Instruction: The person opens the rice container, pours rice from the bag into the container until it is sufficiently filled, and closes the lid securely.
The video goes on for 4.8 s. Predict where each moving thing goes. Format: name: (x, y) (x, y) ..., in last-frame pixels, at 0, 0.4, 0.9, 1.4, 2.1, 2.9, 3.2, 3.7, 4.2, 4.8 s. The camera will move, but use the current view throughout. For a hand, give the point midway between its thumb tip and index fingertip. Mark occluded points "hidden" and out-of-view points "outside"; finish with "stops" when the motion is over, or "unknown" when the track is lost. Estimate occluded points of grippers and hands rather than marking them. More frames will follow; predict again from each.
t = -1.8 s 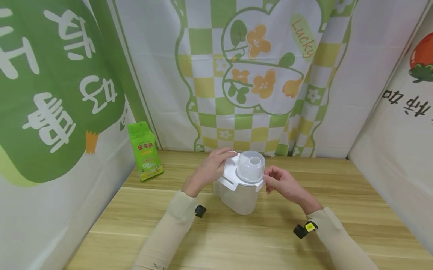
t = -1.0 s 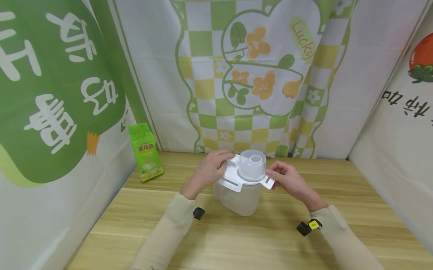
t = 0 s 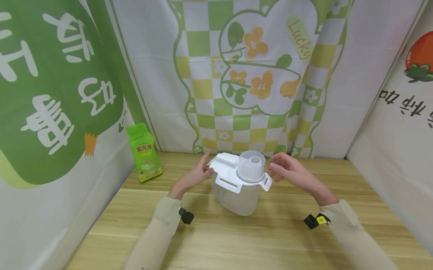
white container lid with measuring cup: (241, 170) (241, 170) (241, 170) (240, 170) (241, 164) (270, 154) (284, 154) (296, 159) (301, 165) (311, 172)
clear plastic rice container: (237, 197) (237, 197) (237, 197) (238, 197) (238, 196) (241, 190) (243, 190) stops
left hand: (207, 158) (211, 166) (219, 175) (222, 177) (220, 172) (220, 176) (222, 177) stops
right hand: (263, 164) (256, 158) (244, 161) (241, 161) (244, 158) (274, 146) (287, 145) (296, 151) (298, 156) (307, 162)

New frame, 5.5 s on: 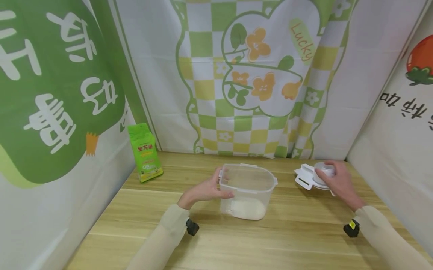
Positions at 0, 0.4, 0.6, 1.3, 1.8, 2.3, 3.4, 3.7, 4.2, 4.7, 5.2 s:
white container lid with measuring cup: (317, 176) (319, 180) (320, 182) stops
left hand: (225, 179) (225, 180) (225, 180) (225, 179) (222, 179) (214, 181) (175, 163) (160, 160) (139, 156) (131, 155) (134, 155)
right hand: (312, 166) (314, 171) (315, 172) (315, 178) (314, 176) (300, 174) (263, 186) (261, 186) (258, 185) (255, 185) (254, 185)

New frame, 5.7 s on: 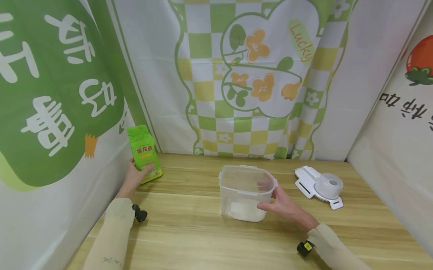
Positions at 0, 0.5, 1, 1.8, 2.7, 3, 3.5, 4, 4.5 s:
green rice bag: (145, 154) (145, 153) (144, 152) (141, 146) (144, 141) (148, 133) (157, 126) (179, 126) (197, 131)
left hand: (140, 160) (142, 166) (144, 168) (141, 161) (147, 151) (151, 145) (159, 139) (175, 142) (185, 148)

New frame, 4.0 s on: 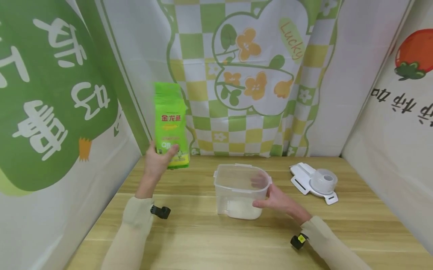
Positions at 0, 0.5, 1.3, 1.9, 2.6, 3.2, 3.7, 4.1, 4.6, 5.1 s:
green rice bag: (171, 126) (189, 131) (209, 145) (221, 158) (224, 165) (225, 166) (226, 166) (226, 165) (226, 163) (225, 162)
left hand: (169, 143) (180, 148) (192, 158) (201, 166) (204, 167) (204, 167) (206, 166) (207, 164) (206, 164) (204, 163)

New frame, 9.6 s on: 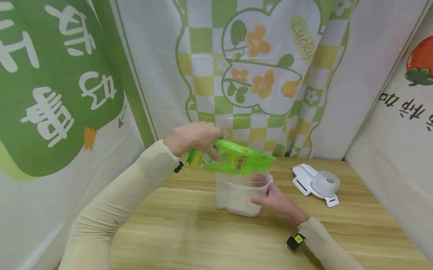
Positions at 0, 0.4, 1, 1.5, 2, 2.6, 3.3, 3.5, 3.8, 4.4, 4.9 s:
left hand: (213, 154) (212, 154) (210, 154) (211, 153) (212, 150) (211, 148) (212, 145) (210, 145) (209, 145) (210, 140) (211, 151)

